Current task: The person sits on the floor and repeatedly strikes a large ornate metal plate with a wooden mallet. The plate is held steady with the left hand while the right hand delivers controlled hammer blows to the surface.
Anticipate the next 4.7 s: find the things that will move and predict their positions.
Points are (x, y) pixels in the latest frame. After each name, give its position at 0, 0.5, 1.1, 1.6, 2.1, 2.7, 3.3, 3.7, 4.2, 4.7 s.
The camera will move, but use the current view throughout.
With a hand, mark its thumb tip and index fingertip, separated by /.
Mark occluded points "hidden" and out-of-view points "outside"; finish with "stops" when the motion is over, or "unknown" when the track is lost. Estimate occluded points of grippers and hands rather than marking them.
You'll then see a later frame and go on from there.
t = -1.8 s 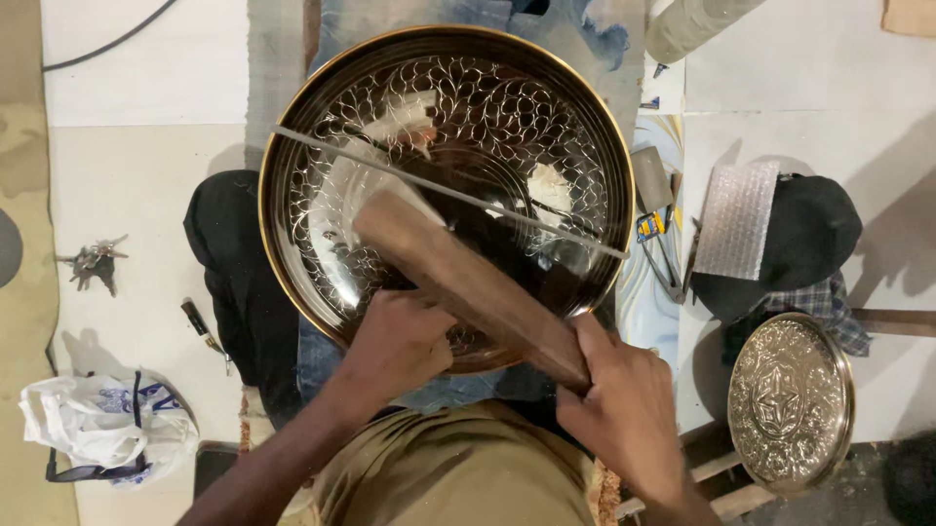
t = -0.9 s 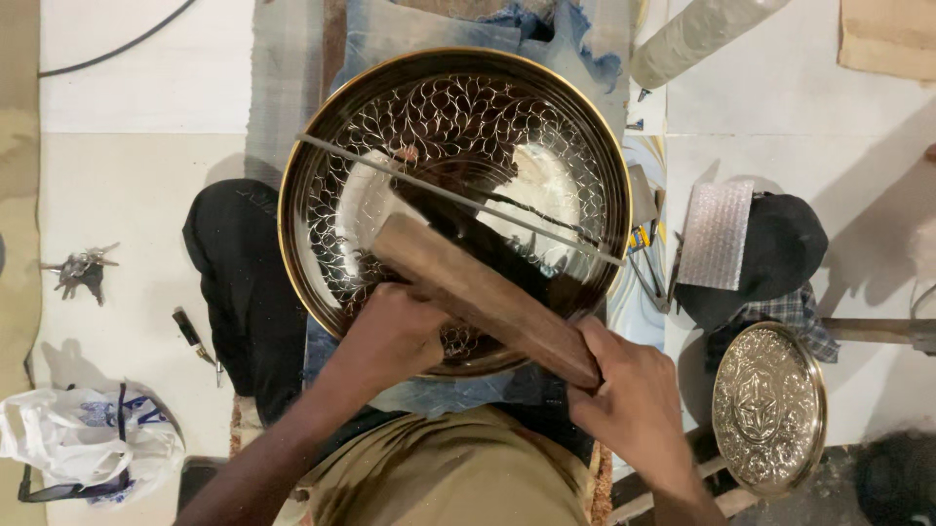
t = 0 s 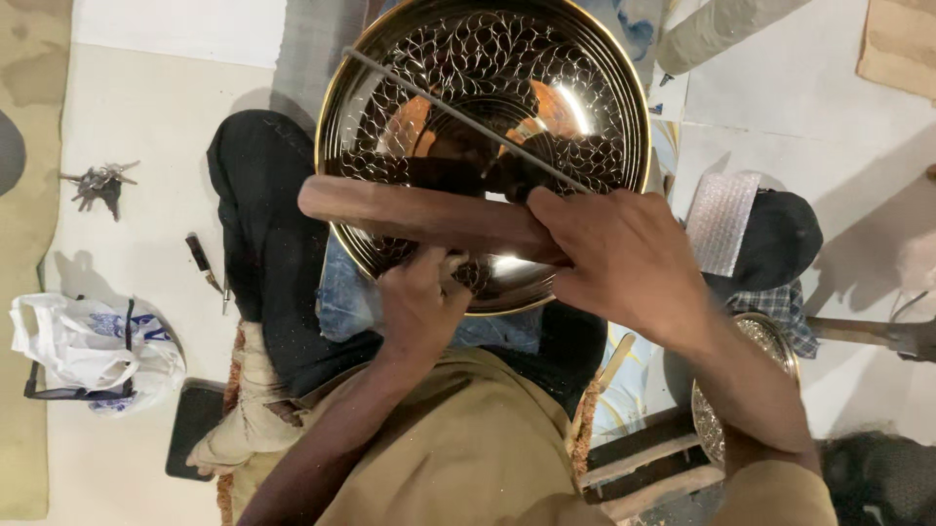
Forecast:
wooden mallet stick: (436, 221) (660, 152) (738, 191) (700, 120) (657, 148) (641, 208) (612, 247) (598, 247) (615, 242) (624, 303)
small metal chisel: (458, 263) (444, 226) (393, 224) (392, 218) (370, 174) (381, 185) (483, 230) (511, 207) (512, 222) (538, 266)
large gold-rimmed engraved metal plate: (483, 150) (497, 132) (501, 128) (489, 137) (493, 138) stops
left hand: (453, 273)/(454, 231) (455, 232)/(443, 210) (420, 238)/(402, 209) (411, 238)/(397, 206) (392, 187)/(380, 158) (406, 193)/(396, 164) (449, 242)/(490, 221) (493, 226)/(518, 203) (478, 239)/(517, 206) (499, 240)/(559, 257)
right hand: (555, 264)/(549, 197) (559, 278)/(582, 256) (638, 238)/(667, 226) (614, 232)/(630, 216) (592, 256)/(607, 231) (560, 290)/(576, 277) (540, 341)/(562, 327) (536, 334)/(559, 322) (540, 330)/(563, 318) (581, 320)/(594, 319)

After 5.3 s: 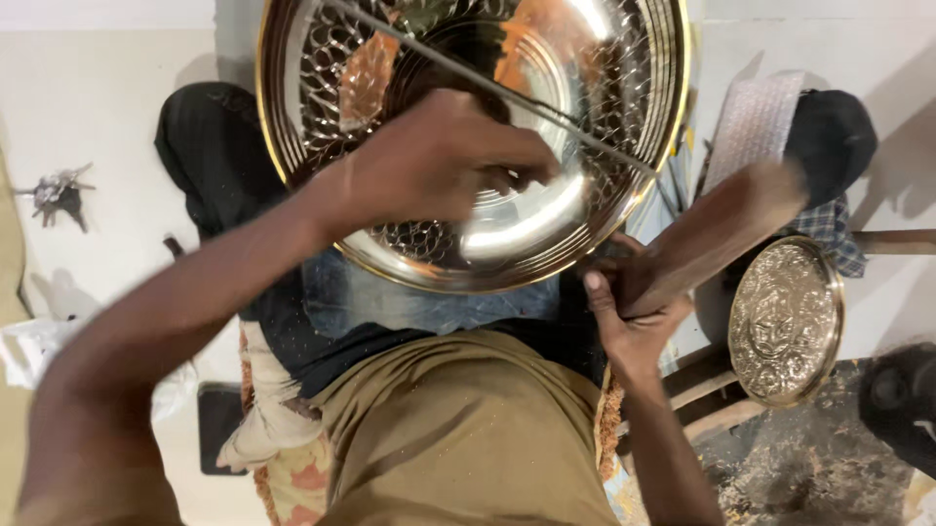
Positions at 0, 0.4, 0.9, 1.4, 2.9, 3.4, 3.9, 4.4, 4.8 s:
wooden mallet stick: (708, 238) (724, 157) (664, 128) (635, 270) (609, 284) (668, 241) (534, 147) (725, 136) (652, 255)
small metal chisel: (524, 175) (411, 119) (554, 121) (570, 210) (545, 239) (553, 216) (500, 192) (496, 144) (556, 202)
large gold-rimmed engraved metal plate: (474, 85) (450, 93) (440, 94) (438, 78) (435, 88) (431, 81) (435, 89) stops
left hand: (499, 162)/(549, 175) (395, 150)/(422, 120) (502, 160)/(562, 118) (499, 199)/(587, 194) (514, 215)/(570, 246) (489, 195)/(584, 199) (490, 190)/(520, 169) (489, 162)/(515, 137) (522, 206)/(572, 184)
right hand: (595, 269)/(613, 252) (588, 217)/(618, 207) (599, 210)/(621, 196) (548, 310)/(572, 300) (562, 285)/(566, 301) (569, 298)/(596, 268) (626, 267)/(646, 226) (616, 236)/(645, 196) (568, 336)/(598, 302)

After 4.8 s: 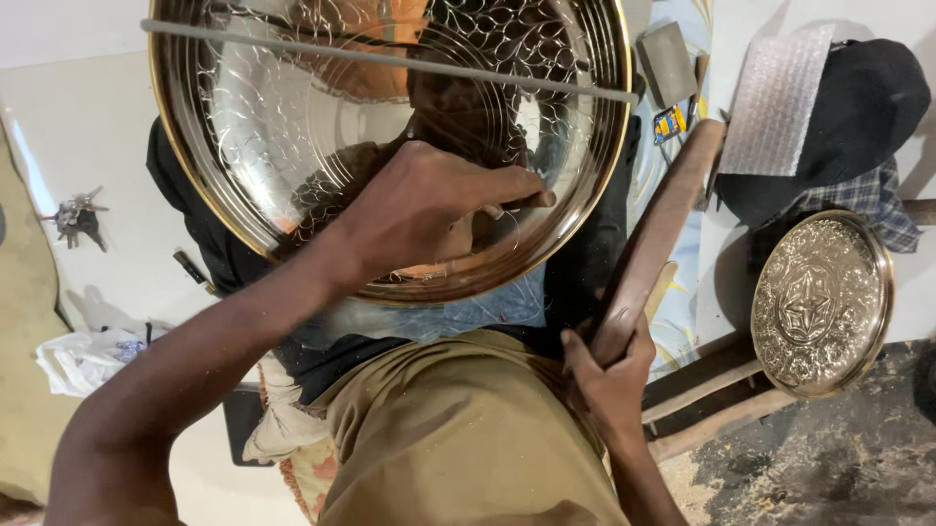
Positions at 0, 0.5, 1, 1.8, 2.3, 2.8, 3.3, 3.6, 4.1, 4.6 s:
wooden mallet stick: (658, 243) (702, 186) (592, 213) (579, 216) (596, 139) (445, 154) (621, 162) (632, 163) (565, 203) (672, 284)
small metal chisel: (531, 200) (537, 213) (524, 243) (510, 232) (497, 189) (449, 211) (510, 200) (515, 212) (507, 239) (516, 261)
left hand: (496, 206)/(545, 181) (460, 210)/(551, 194) (482, 223)/(558, 236) (463, 208)/(546, 217) (460, 199)/(495, 184) (424, 216)/(448, 179) (467, 204)/(506, 177) (457, 203)/(517, 189) (466, 215)/(541, 221) (474, 215)/(538, 232)
right hand: (569, 332)/(601, 295) (565, 299)/(601, 275) (545, 315)/(586, 285) (552, 324)/(584, 298) (604, 280)/(625, 240) (612, 272)/(601, 220) (570, 289)/(606, 249) (599, 291)/(624, 256) (558, 319)/(586, 284) (555, 329)/(575, 324)

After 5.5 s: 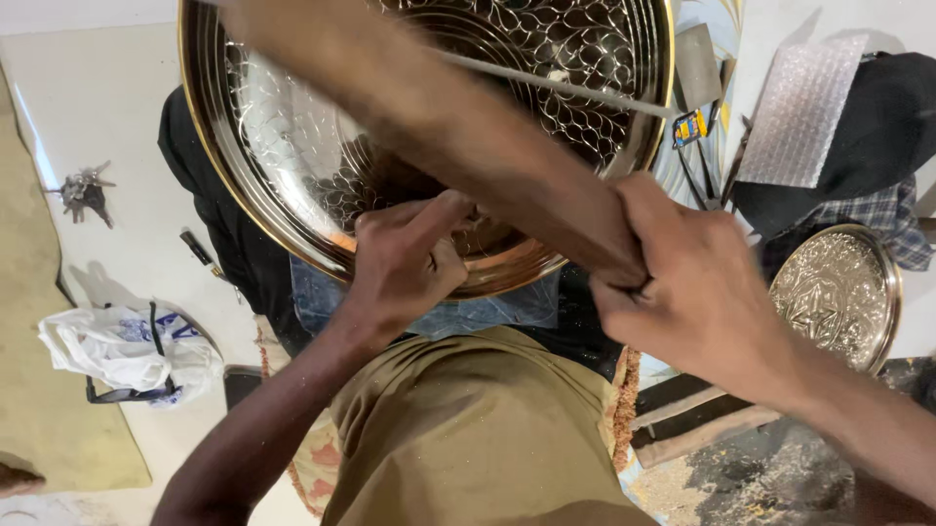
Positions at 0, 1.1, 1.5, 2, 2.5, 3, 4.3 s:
wooden mallet stick: (446, 129) (525, 154) (538, 181) (621, 245) (609, 243) (516, 170) (461, 128)
small metal chisel: (468, 218) (492, 224) (499, 226) (518, 249) (511, 229) (485, 201) (480, 205)
large gold-rimmed engraved metal plate: (426, 80) (422, 77) (420, 75) (421, 76) (427, 82) (438, 97) (433, 107)
left hand: (443, 245)/(471, 194) (478, 210)/(499, 202) (476, 235)/(527, 216) (464, 237)/(529, 236) (494, 241)/(530, 216) (453, 220)/(495, 187) (451, 227)/(479, 190)
right hand: (623, 284)/(626, 232) (601, 283)/(631, 240) (604, 307)/(630, 263) (569, 338)/(598, 316) (551, 331)/(580, 319) (598, 292)/(608, 238) (580, 258)/(580, 184)

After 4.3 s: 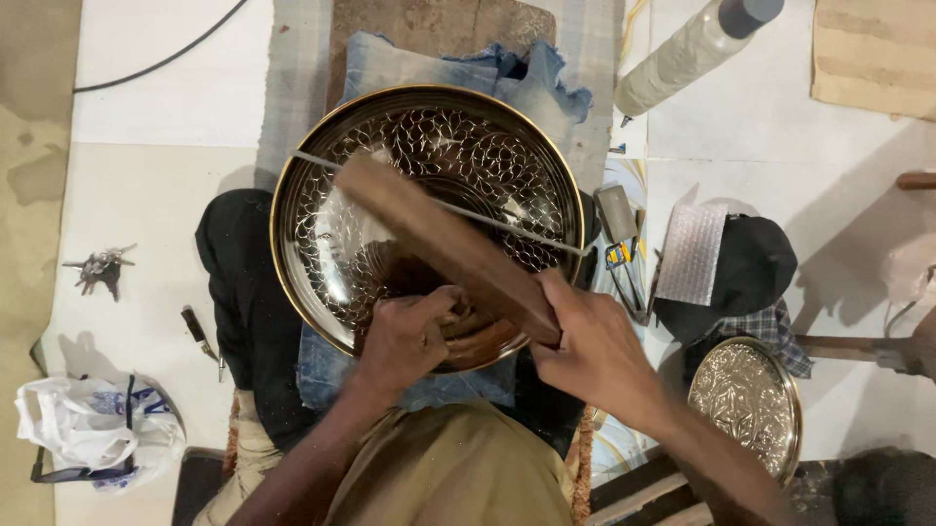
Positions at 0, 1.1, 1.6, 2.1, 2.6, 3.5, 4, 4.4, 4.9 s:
wooden mallet stick: (450, 248) (555, 375) (520, 419) (560, 302) (502, 296) (415, 287) (379, 241) (395, 216) (509, 280)
small metal chisel: (458, 305) (493, 351) (492, 345) (470, 311) (472, 329) (439, 333) (442, 316) (446, 316) (478, 333)
left hand: (432, 322)/(458, 294) (452, 333)/(486, 341) (479, 324)/(521, 346) (437, 312)/(473, 299) (453, 334)/(478, 319) (429, 335)/(433, 323) (428, 336)/(443, 306) (427, 339)/(446, 309) (437, 346)/(475, 328)
right hand: (535, 350)/(535, 294) (520, 405)/(539, 399) (510, 419)/(528, 408) (522, 365)/(546, 351) (544, 374)/(555, 347) (534, 344)/(533, 301) (506, 336)/(501, 283) (516, 339)/(519, 290) (539, 378)/(551, 340)

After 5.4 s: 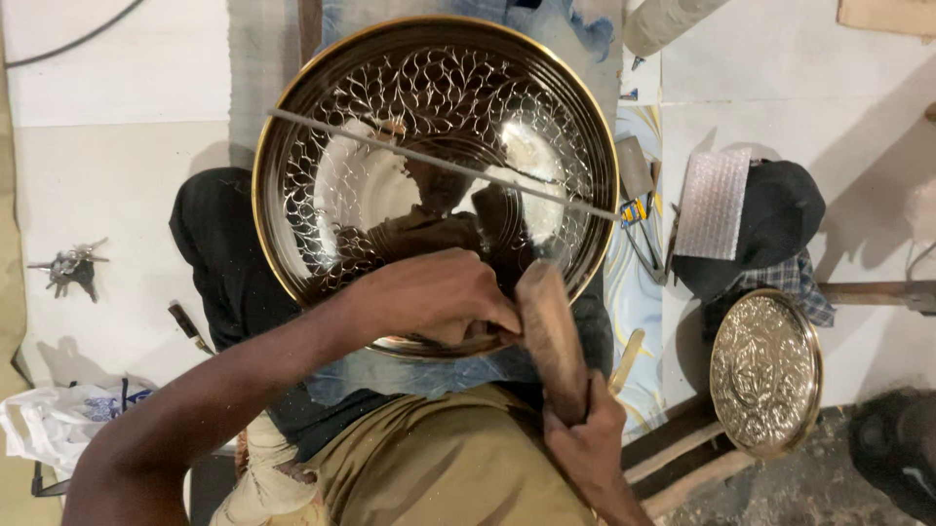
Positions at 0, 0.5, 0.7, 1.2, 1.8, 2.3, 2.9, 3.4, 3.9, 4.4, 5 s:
wooden mallet stick: (553, 343) (554, 216) (479, 207) (423, 271) (393, 229) (513, 186) (613, 357) (599, 349) (528, 237) (436, 282) (388, 208)
small metal chisel: (502, 332) (496, 298) (475, 295) (452, 312) (456, 299) (487, 302) (515, 342) (526, 308) (478, 297) (459, 325) (454, 305)
left hand: (476, 326)/(517, 332) (465, 324)/(498, 292) (451, 322)/(473, 284) (444, 320)/(452, 298) (444, 324)/(459, 299) (467, 332)/(485, 297) (495, 338)/(528, 339) (490, 313)/(539, 309) (449, 330)/(477, 283) (453, 333)/(461, 306) (452, 322)/(451, 301)
right hand: (550, 406)/(571, 390) (573, 326)/(587, 290) (578, 331)/(577, 289) (564, 299)/(553, 263) (547, 304)/(540, 249) (574, 324)/(575, 279) (576, 405)/(591, 382) (559, 399)/(577, 386) (549, 336)/(568, 307) (568, 307)/(561, 270) (546, 297)/(540, 247)

